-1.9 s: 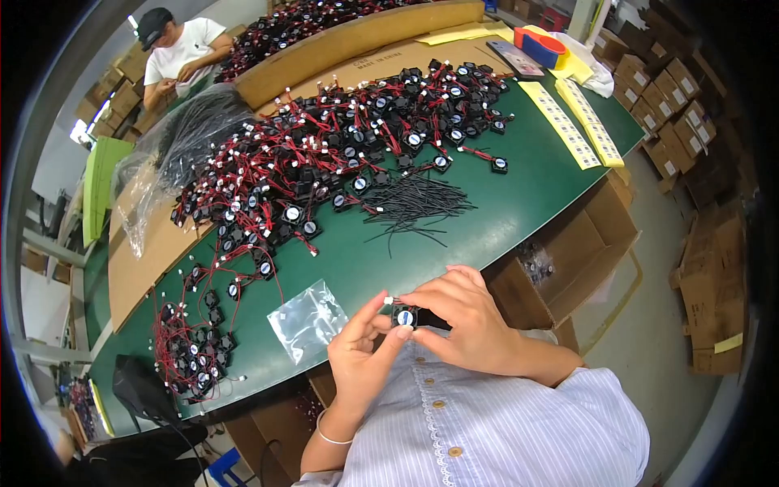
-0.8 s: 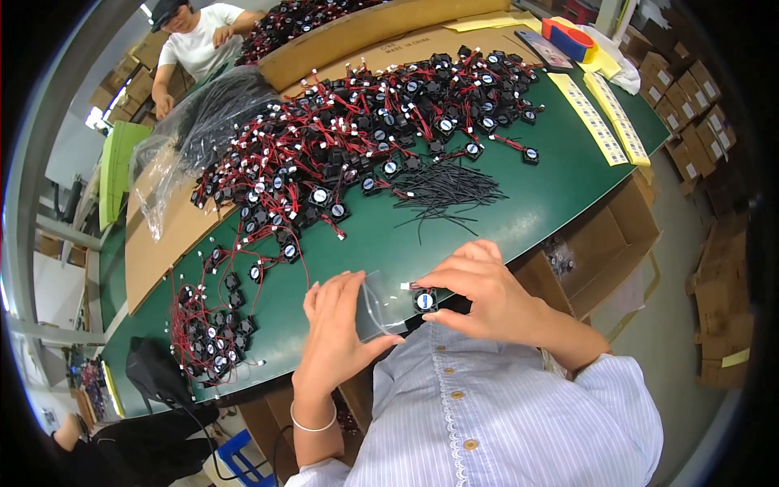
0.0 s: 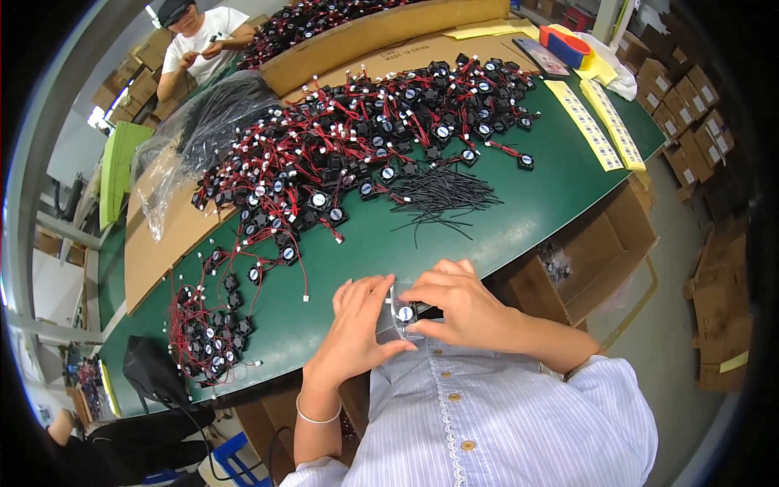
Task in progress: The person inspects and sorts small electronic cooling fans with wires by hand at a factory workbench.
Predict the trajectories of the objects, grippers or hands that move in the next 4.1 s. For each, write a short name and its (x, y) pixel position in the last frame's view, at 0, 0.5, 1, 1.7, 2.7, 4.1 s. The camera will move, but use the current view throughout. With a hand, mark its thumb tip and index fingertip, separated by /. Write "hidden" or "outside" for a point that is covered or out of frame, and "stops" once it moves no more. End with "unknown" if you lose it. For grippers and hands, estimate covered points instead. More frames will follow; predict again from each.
small black fan with red wires: (405, 314) (395, 316) hidden hidden (359, 322) (357, 320)
small clear zip bag: (394, 312) (396, 316) (397, 313) (392, 310) (376, 314) (373, 315)
left hand: (411, 349)/(394, 278) (408, 348)/(392, 279) (407, 348)/(397, 282) (404, 350)/(389, 275) (384, 344)/(360, 282) (377, 343)/(340, 278)
right hand: (420, 330)/(409, 305) (418, 324)/(403, 303) (408, 321)/(397, 313) (413, 319)/(401, 302) (415, 354)/(379, 311) (418, 349)/(373, 310)

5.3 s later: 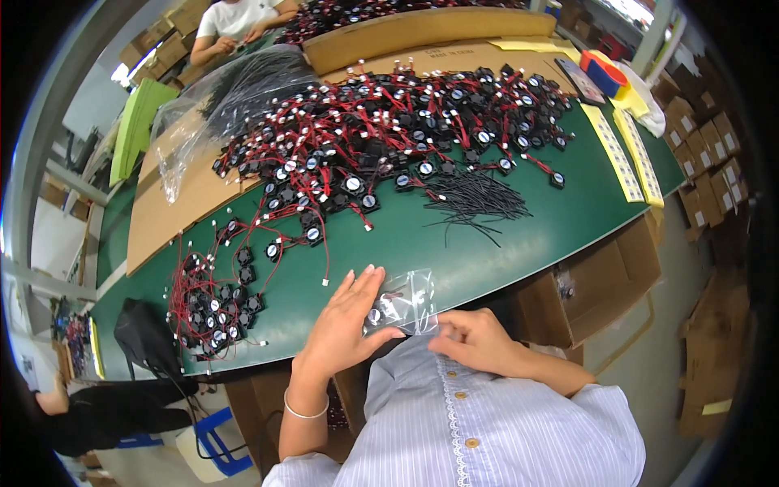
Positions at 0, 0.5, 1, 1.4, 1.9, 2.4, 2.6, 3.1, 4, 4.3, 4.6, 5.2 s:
small black fan with red wires: (375, 315) (414, 324) hidden hidden hidden hidden (527, 286) (585, 165) (597, 164) stops
small clear zip bag: (402, 304) (422, 300) (441, 300) (435, 304) (457, 329) (477, 337) (514, 272) (587, 157) (596, 159) stops
left hand: (400, 340)/(385, 274) (405, 281)/(408, 264) (427, 284)/(428, 283) (424, 287)/(421, 291) (456, 305)/(448, 310) (461, 311)/(452, 317) (442, 285)/(429, 274) (367, 288)/(371, 289) unknown
right hand: (432, 346)/(439, 335) (459, 312)/(465, 322) (445, 298)/(451, 290) (451, 298)/(464, 289) (480, 320)/(494, 311) (502, 331)/(513, 322) (554, 264)/(558, 263) (608, 153)/(607, 161) (493, 223)/(494, 212) (390, 255)/(400, 246) (319, 236)/(341, 228) (382, 1)/(386, 5)

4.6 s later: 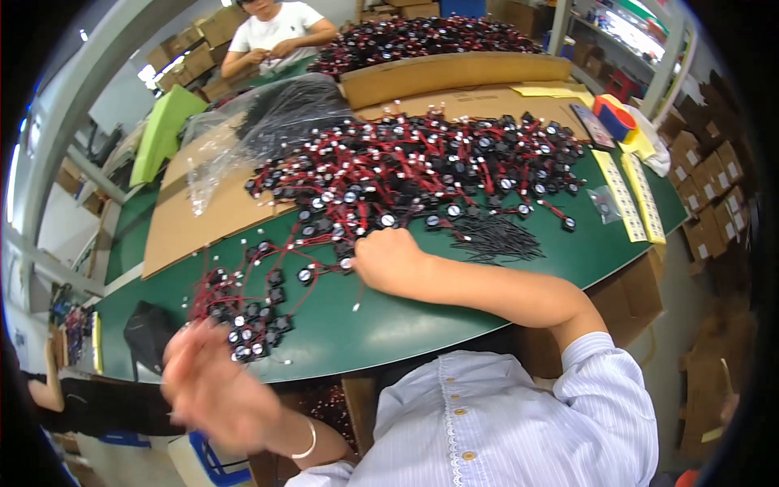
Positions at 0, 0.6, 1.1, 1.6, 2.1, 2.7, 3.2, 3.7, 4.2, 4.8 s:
small black fan with red wires: hidden hidden hidden (348, 284) (402, 314) (426, 296) (415, 341) (405, 304) (419, 320) (437, 339)
left hand: (190, 407)/(183, 354) (347, 209)/(362, 211) (334, 202)/(336, 196) (321, 255)/(333, 233) (361, 279)/(377, 267) (407, 280)/(414, 272) (407, 319)/(421, 306) (403, 288)/(398, 268) (442, 319)/(446, 314) (426, 305)/(438, 305)
right hand: (353, 264)/(374, 259) (453, 64)/(453, 67) (492, 165)/(493, 161) (506, 257)/(508, 253) (509, 342)/(512, 337) (503, 370)/(505, 363) (444, 228)/(442, 223) (455, 327)/(445, 314) (462, 311)/(462, 301) (454, 319)/(449, 314)

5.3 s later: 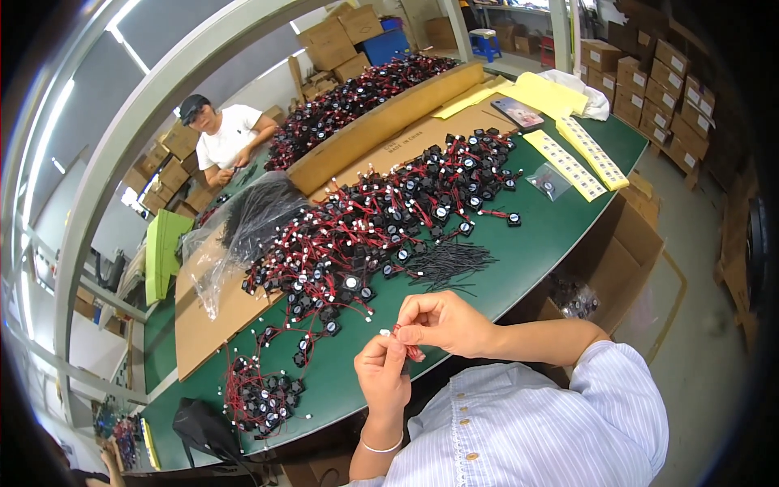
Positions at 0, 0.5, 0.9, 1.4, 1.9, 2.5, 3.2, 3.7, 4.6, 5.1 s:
small black fan with red wires: (405, 364) (408, 364) (384, 369) (356, 373) (345, 400) (379, 380) (402, 386) (418, 390) (415, 385) (414, 361)
left hand: (394, 341)/(405, 347) (400, 338)/(414, 346) (420, 344)/(425, 338) (342, 357)/(349, 357) (324, 384)/(338, 385) (371, 363)/(381, 367) (425, 371)/(439, 373) (421, 362)/(437, 364) (418, 359)/(431, 367) (414, 335)/(422, 335)
right hand: (401, 338)/(400, 337) (402, 330)/(407, 339) (408, 330)/(416, 335) (425, 287)/(424, 282) (414, 289)/(417, 284) (395, 305)/(387, 302) (439, 367)/(430, 359) (425, 351)/(426, 360) (423, 350)/(427, 354) (420, 337)/(426, 337)

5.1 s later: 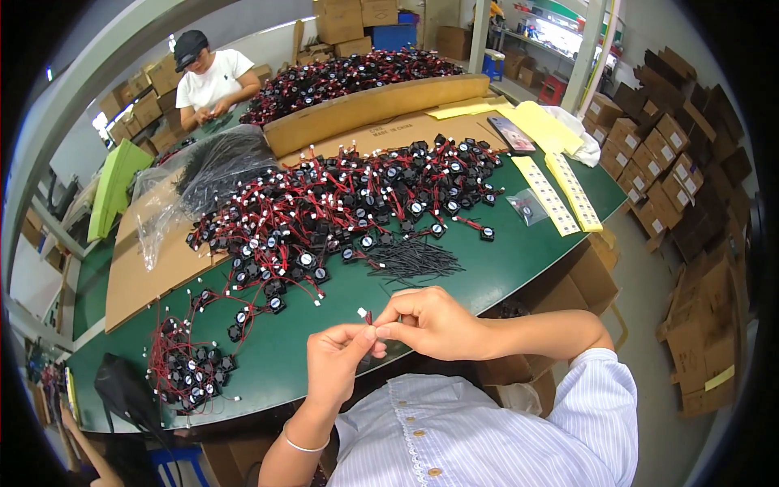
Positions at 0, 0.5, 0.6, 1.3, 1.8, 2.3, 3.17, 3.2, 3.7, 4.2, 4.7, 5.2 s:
small black fan with red wires: (368, 358) (353, 361) (350, 362) (366, 361) (366, 368) (367, 373) (375, 369) (374, 368) (357, 344) (339, 319) (346, 334) (352, 348)
left hand: (371, 329)/(379, 332) (354, 325)/(363, 326) (352, 325)/(363, 327) (363, 326)/(369, 339) (403, 347)/(404, 349) (371, 332)/(377, 346) (373, 329)/(383, 346) (372, 329)/(382, 345) (347, 302)/(340, 297) (327, 304)/(332, 304) (327, 314)/(332, 315) (350, 328)/(353, 322)
right hand: (380, 334)/(384, 334) (397, 347)/(380, 318) (394, 347)/(376, 323) (392, 343)/(399, 333) (408, 351)/(412, 358) (417, 340)/(402, 331) (406, 358)/(409, 338) (407, 355)/(409, 336) (366, 303)/(363, 296) (362, 315)/(357, 296) (348, 321)/(350, 318) (355, 331)/(353, 330)

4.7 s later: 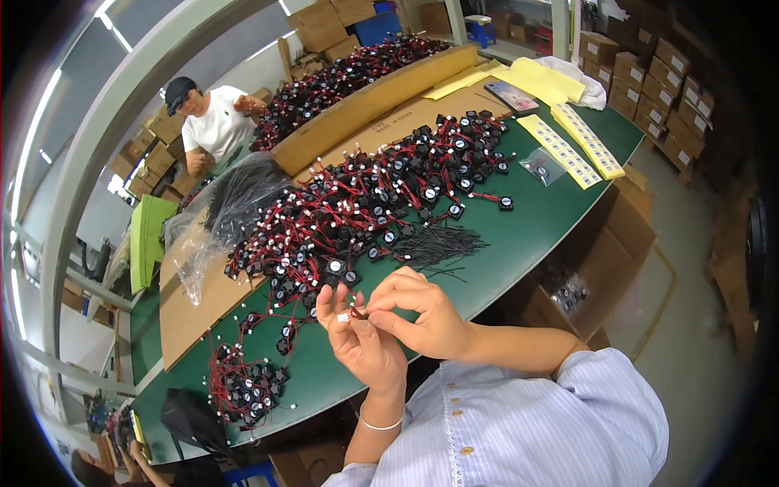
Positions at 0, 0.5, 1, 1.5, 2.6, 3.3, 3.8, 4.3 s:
small black fan with red wires: (378, 331) (386, 344) (382, 337) hidden (497, 212) stops
small black fan with red wires: hidden hidden hidden hidden (281, 372) (319, 351) (316, 327) (326, 340)
left hand: (354, 316)/(360, 316) (377, 326)/(381, 319) (363, 318)/(366, 304) (363, 468)/(339, 439) (261, 363)/(263, 358) (313, 326)/(326, 322) (282, 317)/(290, 296) (295, 322)/(306, 300)
right hand: (375, 320)/(376, 316) (382, 328)/(383, 326) (381, 318)/(385, 318) (497, 210)/(503, 205) (303, 316)/(301, 313) (311, 250)/(310, 252) (374, 311)/(373, 302) (377, 320)/(384, 310)

